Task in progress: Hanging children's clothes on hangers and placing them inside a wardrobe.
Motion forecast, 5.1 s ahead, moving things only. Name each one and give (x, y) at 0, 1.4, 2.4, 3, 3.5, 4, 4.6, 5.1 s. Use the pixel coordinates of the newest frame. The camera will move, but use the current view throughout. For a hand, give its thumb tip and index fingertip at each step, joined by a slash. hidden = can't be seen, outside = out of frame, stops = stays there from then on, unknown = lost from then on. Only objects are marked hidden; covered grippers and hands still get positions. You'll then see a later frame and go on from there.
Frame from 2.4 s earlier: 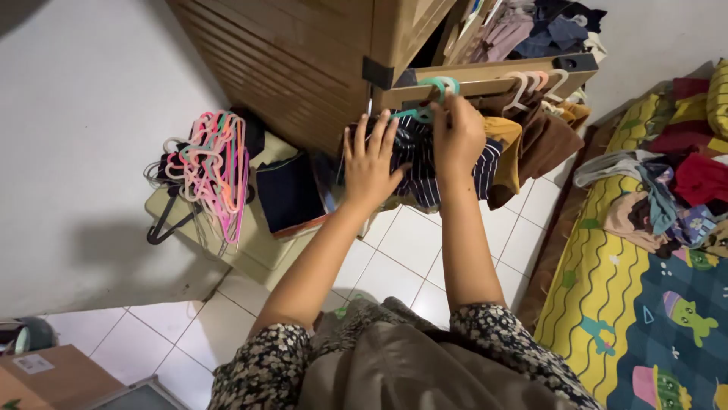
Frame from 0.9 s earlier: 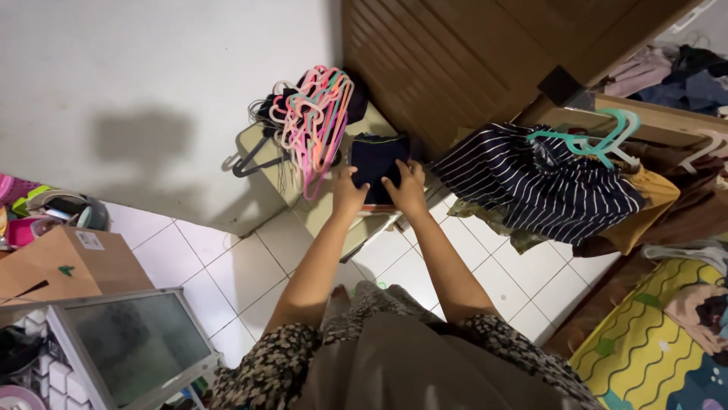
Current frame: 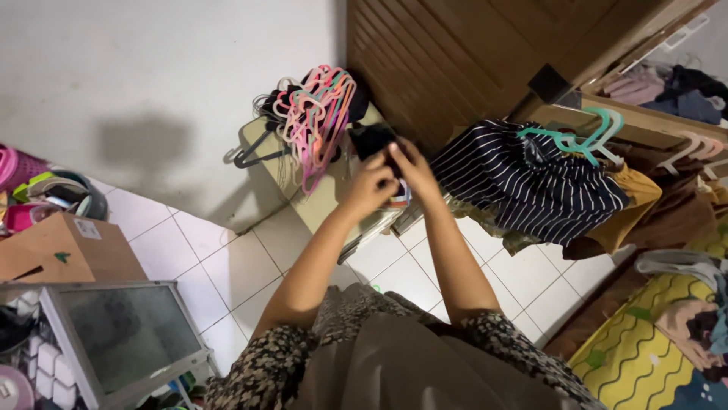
navy and grey child's shirt: (375, 148) (310, 198) (293, 202) (297, 205) (293, 197) (282, 194) (350, 237) (334, 225)
pale pink plastic hanger: hidden hidden hidden (305, 116) (311, 89) (362, 135) (367, 161) (384, 179)
left hand: (394, 179)/(387, 177) (266, 177)/(265, 159) (273, 176)/(273, 174) (276, 180)/(275, 178) (275, 175)/(275, 167) (252, 151)/(248, 148) (337, 187)/(336, 173) (320, 183)/(320, 174)
right hand: (397, 144)/(395, 139) (352, 157)/(345, 151) (311, 151)/(305, 144) (309, 124)/(303, 112) (309, 85)/(306, 78) (368, 98)/(380, 90) (384, 149)/(385, 146) (394, 156)/(396, 150)

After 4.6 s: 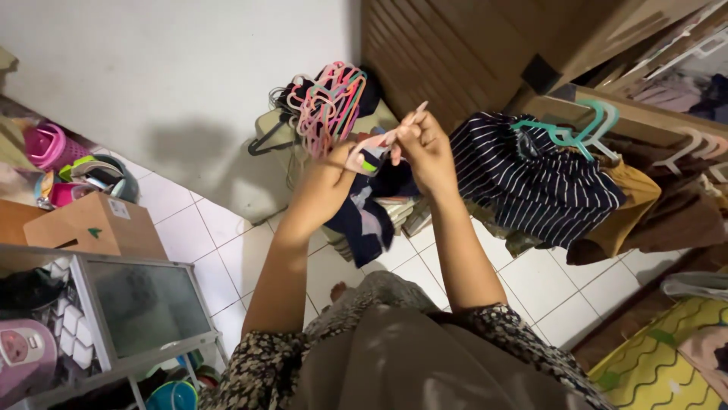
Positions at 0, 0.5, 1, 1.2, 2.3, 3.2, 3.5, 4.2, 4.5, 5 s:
navy and grey child's shirt: (366, 211) (351, 194) (346, 192) (347, 190) (355, 180) (357, 186) (361, 192) (363, 185) (341, 135) (358, 131)
pale pink plastic hanger: (387, 139) (403, 158) (369, 137) (357, 140) (371, 136) (381, 142) (371, 153) (365, 146) (372, 105) (378, 90)
left hand: (356, 161)/(355, 148) (339, 152)/(340, 145) (325, 162)/(322, 153) (317, 161)/(317, 151) (318, 164)/(319, 146) (329, 163)/(326, 147) (333, 168)/(332, 145) (346, 167)/(344, 145) (369, 181)/(372, 167) (353, 190)/(343, 197)
right hand: (404, 127)/(405, 124) (414, 135)/(416, 129) (395, 119)/(400, 119) (397, 116)/(403, 111) (419, 110)/(426, 108) (405, 127)/(414, 121) (390, 146)/(397, 141) (375, 146)/(378, 133) (386, 93)/(395, 81) (403, 74)/(410, 62)

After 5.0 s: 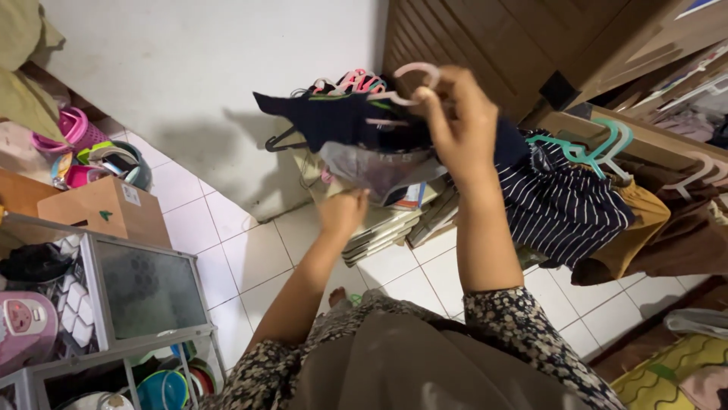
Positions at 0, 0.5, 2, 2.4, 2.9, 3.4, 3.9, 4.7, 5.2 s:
navy and grey child's shirt: (375, 139) (359, 165) (476, 219) (567, 279) (617, 336) (593, 310) (624, 288) (630, 234) (620, 236)
pale pink plastic hanger: (400, 100) (378, 118) (519, 187) (629, 260) (698, 343) (660, 288) (703, 290) (675, 195) (659, 192)
navy striped garment on teal hanger: (560, 203) (560, 203) (560, 203) (560, 203) (560, 203) (548, 170) (521, 162) (520, 175) (526, 182)
mustard yellow garment: (639, 228) (639, 228) (639, 228) (639, 228) (636, 240) (631, 253) (610, 243) (600, 266) (620, 227)
left hand: (364, 197)/(354, 203) (433, 212)/(426, 201) (481, 173)/(468, 162) (597, 244)/(580, 231) (629, 247)/(656, 214) (635, 245)/(616, 235) (621, 245)/(623, 218) (620, 262)/(604, 241) (571, 200)/(580, 178)
right hand: (426, 86)/(434, 75) (381, 107)/(389, 95) (527, 204)/(550, 202) (628, 281)/(644, 276) (706, 357)/(711, 364) (668, 303)/(681, 306) (712, 301)/(722, 311) (669, 206)/(676, 208) (660, 208)/(665, 212)

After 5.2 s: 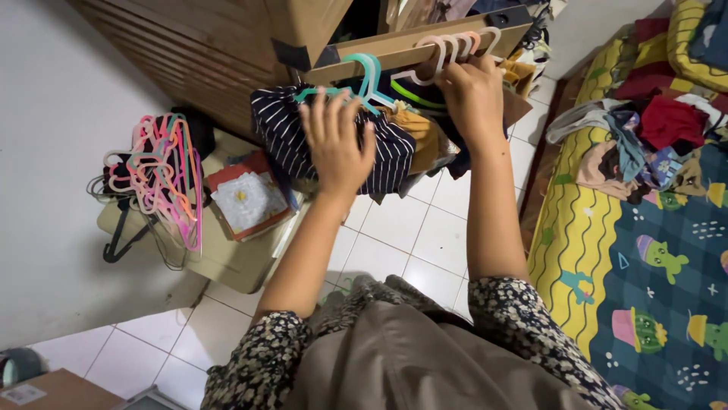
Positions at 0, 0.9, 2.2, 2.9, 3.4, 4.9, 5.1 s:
navy and grey child's shirt: (438, 120) (453, 126) stops
pale pink plastic hanger: (425, 71) (449, 56) stops
light grey ruffled garment with yellow print: (247, 200) (247, 200) (247, 200) (247, 206) (230, 205) (166, 277) (151, 300)
navy striped garment on teal hanger: (324, 139) (348, 137) (315, 152) stops
left hand: (373, 125)/(364, 102) (341, 168)/(323, 134) (190, 255)/(148, 240) (240, 212)/(226, 199) (223, 206)/(232, 207) (104, 313)/(104, 307) (118, 308)/(119, 301)
right hand: (441, 80)/(446, 81) (396, 108)/(399, 71) (200, 215)/(182, 187) (255, 201)/(239, 171) (223, 212)/(214, 206) (183, 229)/(161, 227) (162, 235)/(147, 231)

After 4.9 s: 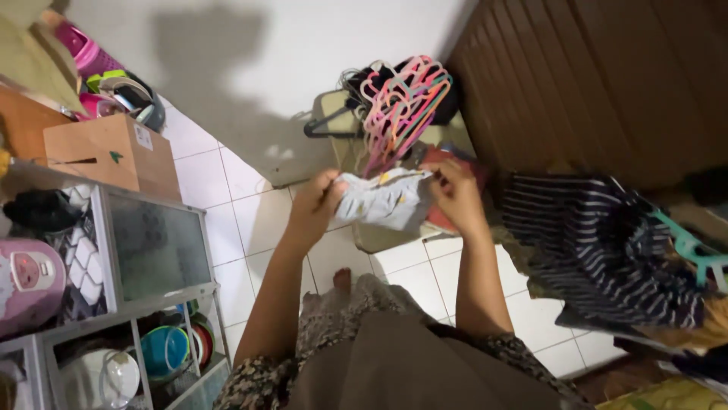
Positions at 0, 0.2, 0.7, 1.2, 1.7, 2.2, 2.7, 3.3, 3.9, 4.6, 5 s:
light grey ruffled garment with yellow print: (384, 199) (353, 201) (335, 203) (335, 198) (339, 183) (353, 151) (409, 213) (475, 234) (552, 269) (602, 258) (601, 256)
orange plastic hanger: hidden hidden (412, 104) (413, 100) (404, 131) (443, 150) (499, 179) (529, 230) (605, 265) (698, 240) (701, 237)
left hand: (342, 186)/(342, 180) (340, 186)/(340, 179) (335, 180)/(336, 177) (332, 176)/(334, 175) (331, 167)/(333, 165) (344, 133)/(340, 129) (418, 180)/(419, 175) (456, 200)/(460, 189) (525, 231)/(537, 222) (545, 221)/(556, 188) (531, 217)/(546, 194)
right hand: (434, 183)/(425, 167) (408, 166)/(402, 153) (387, 125)/(396, 106) (395, 120)/(402, 106) (406, 112)/(406, 118) (464, 119)/(465, 117) (516, 175)/(502, 177) (534, 220)/(538, 212) (606, 264)/(622, 261) (700, 241)/(691, 247) (712, 234)/(704, 247)

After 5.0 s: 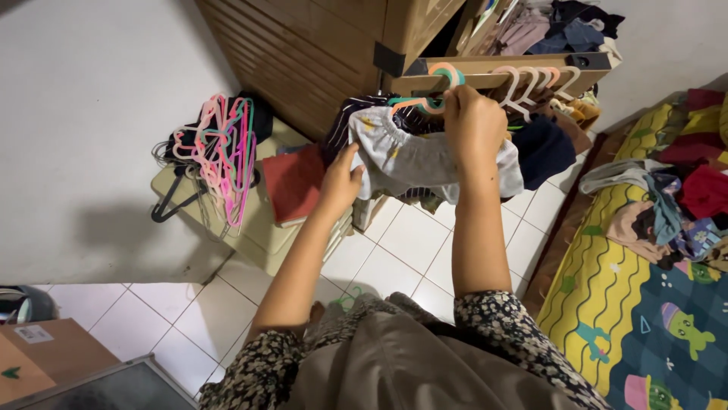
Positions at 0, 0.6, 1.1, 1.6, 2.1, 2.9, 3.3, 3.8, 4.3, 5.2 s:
orange plastic hanger: (430, 99) (441, 97) (435, 99) (434, 99) (422, 118) stops
rust red garment: (293, 182) (293, 182) (293, 182) (293, 182) (293, 182) (303, 191) (311, 195) (308, 193) (287, 184) (225, 274)
left hand: (363, 166)/(356, 142) (371, 168)/(369, 146) (371, 157)/(358, 115) (371, 157)/(348, 117) (337, 198)/(318, 170) (293, 223)/(281, 208) (305, 211)/(294, 195) (312, 213)/(299, 197) (293, 198)/(282, 192) (175, 296)/(141, 280)
right hand: (447, 89)/(456, 100) (462, 88)/(470, 92) (451, 86)/(461, 101) (443, 103)/(454, 97) (384, 176)/(380, 153) (310, 189)/(303, 172) (309, 176)/(303, 158) (318, 164)/(310, 158) (290, 211)/(290, 201) (219, 203)/(213, 202)

